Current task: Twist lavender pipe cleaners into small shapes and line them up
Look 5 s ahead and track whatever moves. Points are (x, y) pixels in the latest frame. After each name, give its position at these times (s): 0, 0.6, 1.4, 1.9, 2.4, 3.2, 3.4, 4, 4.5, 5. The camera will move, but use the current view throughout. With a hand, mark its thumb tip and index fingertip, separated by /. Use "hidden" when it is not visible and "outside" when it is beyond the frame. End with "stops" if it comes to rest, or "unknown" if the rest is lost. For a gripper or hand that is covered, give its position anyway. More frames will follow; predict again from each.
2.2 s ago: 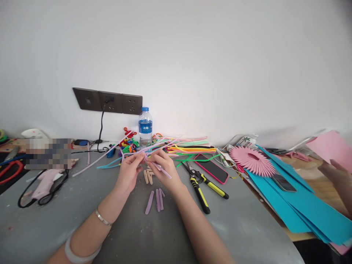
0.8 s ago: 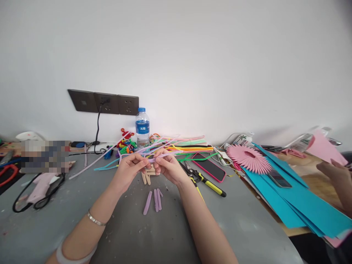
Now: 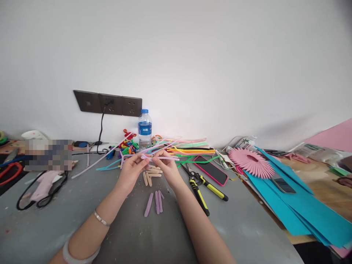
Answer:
left hand: (150, 158)/(149, 158) (151, 159)/(151, 158) (150, 159)/(151, 159) (151, 160)/(151, 162) (147, 160)/(148, 162) (152, 163)/(149, 167) (152, 164)/(149, 164) stops
right hand: (153, 158)/(156, 160) (159, 153)/(161, 156) (152, 158)/(153, 160) (156, 159)/(156, 161) (162, 151)/(163, 154) (153, 159)/(152, 159) (153, 158)/(154, 159) (154, 156)/(156, 160) stops

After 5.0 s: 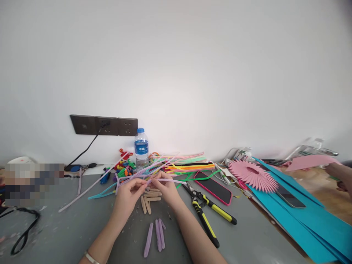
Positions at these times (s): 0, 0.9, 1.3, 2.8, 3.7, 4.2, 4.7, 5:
lavender pipe cleaner: (156, 180) (157, 181) (153, 188) (151, 183) (148, 189) (151, 181) (152, 194) (154, 187)
left hand: (147, 184)/(147, 185) (148, 184)/(147, 186) (152, 190)/(151, 200) (148, 181)/(148, 187) (141, 177)/(141, 179) (149, 183)/(146, 184) (153, 197)/(154, 203) (153, 192)/(154, 198)
right hand: (151, 179)/(156, 182) (150, 181)/(157, 182) (150, 190)/(149, 181) (148, 183)/(149, 182) (143, 190)/(141, 185) (153, 178)/(152, 179) (153, 191)/(150, 194) (154, 182)/(152, 184)

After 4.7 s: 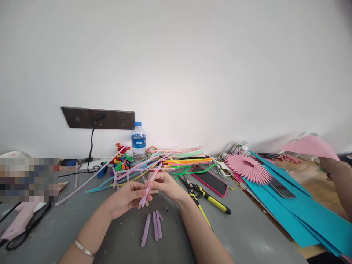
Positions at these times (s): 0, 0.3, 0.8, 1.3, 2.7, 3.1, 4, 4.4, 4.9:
lavender pipe cleaner: (149, 188) (150, 181) (143, 174) (139, 172) (144, 180) (145, 177) (148, 174) (147, 174) (143, 174)
left hand: (149, 190)/(150, 196) (149, 186)/(150, 191) (143, 176)/(141, 177) (141, 174)/(140, 174) (145, 176)/(142, 173) (144, 177)/(145, 176) (147, 179)/(148, 176) (143, 178)/(145, 175) (143, 176)/(142, 173)
right hand: (150, 184)/(147, 187) (151, 176)/(148, 178) (150, 173)/(153, 172) (149, 174)/(150, 180) (144, 180)/(147, 185) (146, 177)/(149, 180) (147, 175)/(151, 178) (151, 170)/(151, 172) (147, 175)/(147, 178)

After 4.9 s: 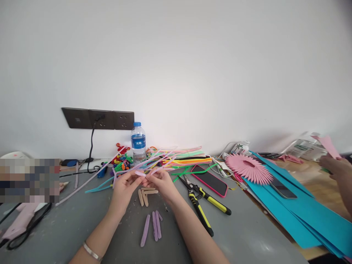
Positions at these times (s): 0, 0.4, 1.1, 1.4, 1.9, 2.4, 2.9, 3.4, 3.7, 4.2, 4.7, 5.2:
lavender pipe cleaner: (143, 175) (141, 174) (149, 185) (152, 189) (153, 185) (153, 181) (147, 172) (151, 174) (151, 176) (149, 172) (144, 174) (143, 174)
left hand: (143, 176)/(142, 174) (143, 174)/(143, 175) (149, 185)/(151, 188) (153, 196)/(150, 205) (154, 192)/(155, 202) (151, 190)/(154, 197) (141, 174)/(144, 178) (142, 177)/(144, 186) (143, 179)/(145, 189) (141, 174)/(143, 181) (143, 175)/(144, 175) (143, 175)/(142, 175)
right hand: (147, 175)/(147, 178) (146, 174)/(145, 179) (152, 184)/(153, 182) (154, 189)/(154, 186) (154, 183)/(156, 180) (154, 178)/(155, 174) (151, 173)/(154, 170) (154, 173)/(154, 173) (155, 172)/(154, 174) (152, 171)/(151, 172) (147, 176)/(145, 177) (144, 179)/(144, 181)

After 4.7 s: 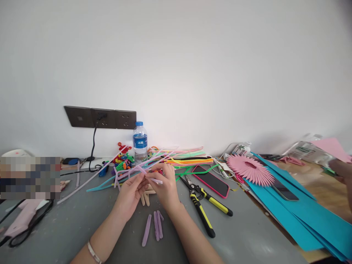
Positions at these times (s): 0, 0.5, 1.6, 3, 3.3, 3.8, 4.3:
lavender pipe cleaner: (146, 174) (144, 174) (154, 187) (147, 177) stops
left hand: (145, 174)/(146, 174) (145, 175)/(143, 174) (156, 191)/(156, 197) (148, 179)/(151, 182) (147, 179)/(151, 181) (145, 179)/(149, 180) (144, 180)/(148, 179)
right hand: (148, 175)/(147, 177) (145, 179)/(146, 180) (156, 182)/(156, 182) (150, 174)/(147, 174) (148, 175)/(145, 173) (148, 177)/(147, 176) (148, 178)/(147, 178)

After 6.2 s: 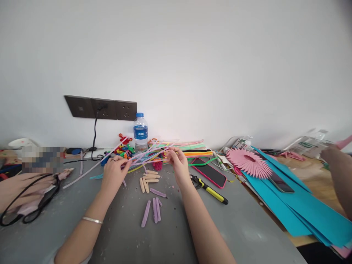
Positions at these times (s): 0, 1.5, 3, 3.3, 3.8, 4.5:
lavender pipe cleaner: (150, 153) (166, 151) (166, 153) (163, 155) (165, 155) (160, 162)
left hand: (131, 161)/(130, 163) (147, 172)/(149, 174) (144, 170)/(149, 175) (145, 170)/(149, 173) (145, 169)/(149, 175) (153, 177)/(156, 184)
right hand: (171, 150)/(170, 150) (156, 159)/(153, 166) (152, 162)/(149, 164) (155, 159)/(152, 162) (156, 159)/(156, 163) (152, 172)/(153, 177)

